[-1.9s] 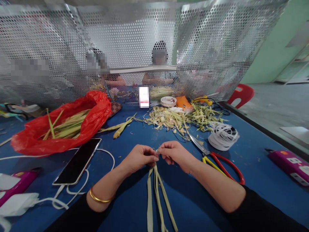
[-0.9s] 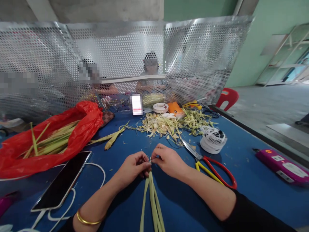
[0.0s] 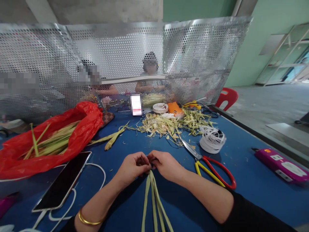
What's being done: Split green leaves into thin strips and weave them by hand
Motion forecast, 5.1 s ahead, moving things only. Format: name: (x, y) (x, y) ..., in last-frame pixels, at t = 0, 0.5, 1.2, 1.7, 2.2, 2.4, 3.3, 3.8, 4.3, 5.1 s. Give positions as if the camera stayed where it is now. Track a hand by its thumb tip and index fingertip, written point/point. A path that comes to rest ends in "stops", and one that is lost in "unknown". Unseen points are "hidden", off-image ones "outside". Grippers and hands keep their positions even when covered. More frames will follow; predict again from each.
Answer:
tied bunch of green leaf strips: (153, 198) (145, 194) (147, 192) (148, 192) (150, 195) (149, 196) (146, 193) (147, 195) (148, 194) (147, 202)
left hand: (151, 166)/(147, 165) (146, 162)/(149, 160) (146, 162)/(149, 160) (146, 161)/(149, 159) (146, 160)/(148, 159) (145, 160)/(148, 159) (140, 160)/(143, 157) (143, 156)/(135, 168) (146, 154)/(144, 162) (147, 158)/(147, 163)
right hand: (154, 162)/(148, 164) (154, 163)/(147, 162) (154, 161)/(152, 163) (151, 160)/(147, 157) (152, 160)/(151, 162) (152, 163)/(148, 159) (157, 159)/(156, 162) (157, 159)/(157, 162) (158, 160)/(158, 164) (155, 162)/(158, 165)

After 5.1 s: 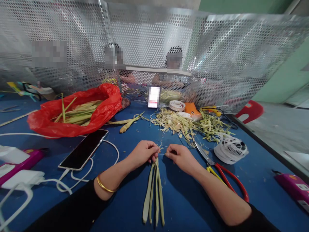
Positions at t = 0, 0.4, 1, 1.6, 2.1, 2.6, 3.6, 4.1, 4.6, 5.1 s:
tied bunch of green leaf strips: (155, 187) (156, 185) (156, 187) (154, 184) (156, 183) (155, 182) (156, 180) (157, 177) (151, 180) (154, 180)
left hand: (160, 148)/(159, 153) (160, 154)/(163, 154) (163, 156)/(162, 155) (163, 149)/(160, 150) (162, 151)/(160, 150) (157, 153)/(161, 155) (160, 150)/(160, 152) (159, 148)/(158, 151) (152, 147)/(152, 151) (160, 145)/(157, 149)
right hand: (167, 154)/(169, 157) (163, 153)/(165, 157) (165, 151)/(165, 152) (165, 150)/(166, 147) (163, 155)/(162, 149) (165, 153)/(160, 151) (166, 154)/(158, 151) (167, 148)/(167, 149) (163, 150)/(165, 154) (161, 150)/(164, 155)

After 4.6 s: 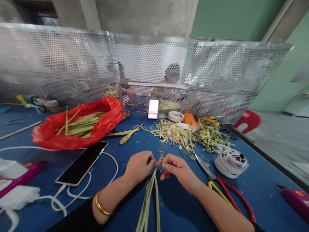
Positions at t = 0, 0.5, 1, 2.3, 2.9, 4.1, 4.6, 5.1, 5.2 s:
tied bunch of green leaf strips: (151, 197) (154, 197) (155, 198) (144, 184) (139, 189) (141, 192) (141, 192) (145, 187) (146, 185)
scissors with red and yellow handles: (216, 180) (216, 180) (216, 180) (216, 180) (216, 180) (216, 182) (217, 185) (202, 203) (191, 203)
left hand: (152, 160)/(152, 165) (160, 159)/(157, 162) (160, 158)/(157, 161) (161, 157)/(159, 162) (158, 159)/(159, 158) (160, 161)/(158, 164) (157, 157)/(155, 161) (156, 155)/(153, 159) (156, 156)/(154, 159)
right hand: (163, 164)/(165, 168) (161, 163)/(164, 168) (161, 164)/(163, 168) (163, 160)/(163, 162) (162, 161)/(162, 163) (215, 184)/(217, 179) (224, 196)/(220, 177) (208, 222)/(191, 197) (203, 215)/(179, 195)

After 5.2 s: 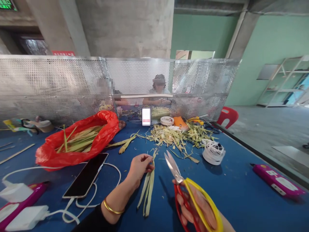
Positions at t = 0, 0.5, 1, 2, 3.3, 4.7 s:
tied bunch of green leaf strips: (148, 182) (149, 182) (151, 183) (153, 182) (156, 177) (165, 159)
scissors with red and yellow handles: (186, 189) (175, 189) (173, 187) (174, 185) (205, 196) (192, 180)
left hand: (154, 156)/(152, 160) (154, 156)/(152, 159) (153, 155)/(152, 159) (153, 155)/(151, 160) (158, 134)/(158, 136) (159, 151)/(159, 146)
right hand: (191, 191)/(175, 183) (177, 180)/(169, 193) (170, 180)/(169, 193) (168, 180)/(174, 192) (180, 168)/(176, 165) (168, 151)/(168, 156)

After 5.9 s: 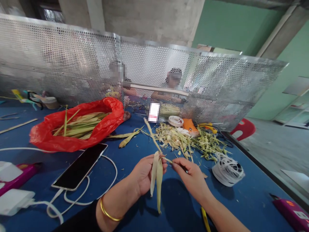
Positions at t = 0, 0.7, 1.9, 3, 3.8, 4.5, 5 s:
tied bunch of green leaf strips: (157, 165) (175, 187) (166, 168) (178, 173) (176, 170) (174, 173) (174, 182)
left hand: (162, 156)/(164, 156) (185, 181)/(181, 183) (164, 159)/(167, 156) (181, 172)/(178, 172) (177, 166)/(174, 169) (178, 170)/(178, 170) (174, 165)/(173, 168)
right hand: (173, 163)/(171, 166) (174, 166)/(175, 171) (174, 162)/(175, 172) (178, 160)/(181, 168) (178, 158)/(181, 169) (182, 156)/(180, 159) (174, 180)/(169, 180)

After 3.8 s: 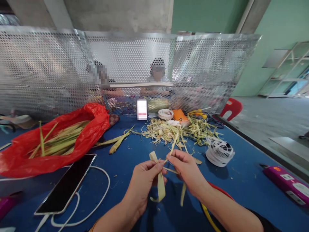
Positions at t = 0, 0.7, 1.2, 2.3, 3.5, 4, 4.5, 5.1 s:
tied bunch of green leaf strips: (165, 168) (164, 171) (164, 180) (154, 167) (172, 164) (172, 164) (172, 161) (169, 156)
left hand: (166, 163)/(165, 166) (167, 166)/(168, 166) (163, 162)/(164, 165) (157, 156)/(158, 156) (159, 155)/(162, 157) (161, 156)/(163, 157) (164, 160)/(163, 158) (161, 155)/(158, 155)
right hand: (166, 154)/(172, 164) (170, 151)/(170, 154) (164, 178)/(159, 179) (162, 185)/(149, 181) (169, 160)/(172, 167) (169, 160)/(171, 164) (167, 158)/(172, 164) (166, 157)/(164, 159)

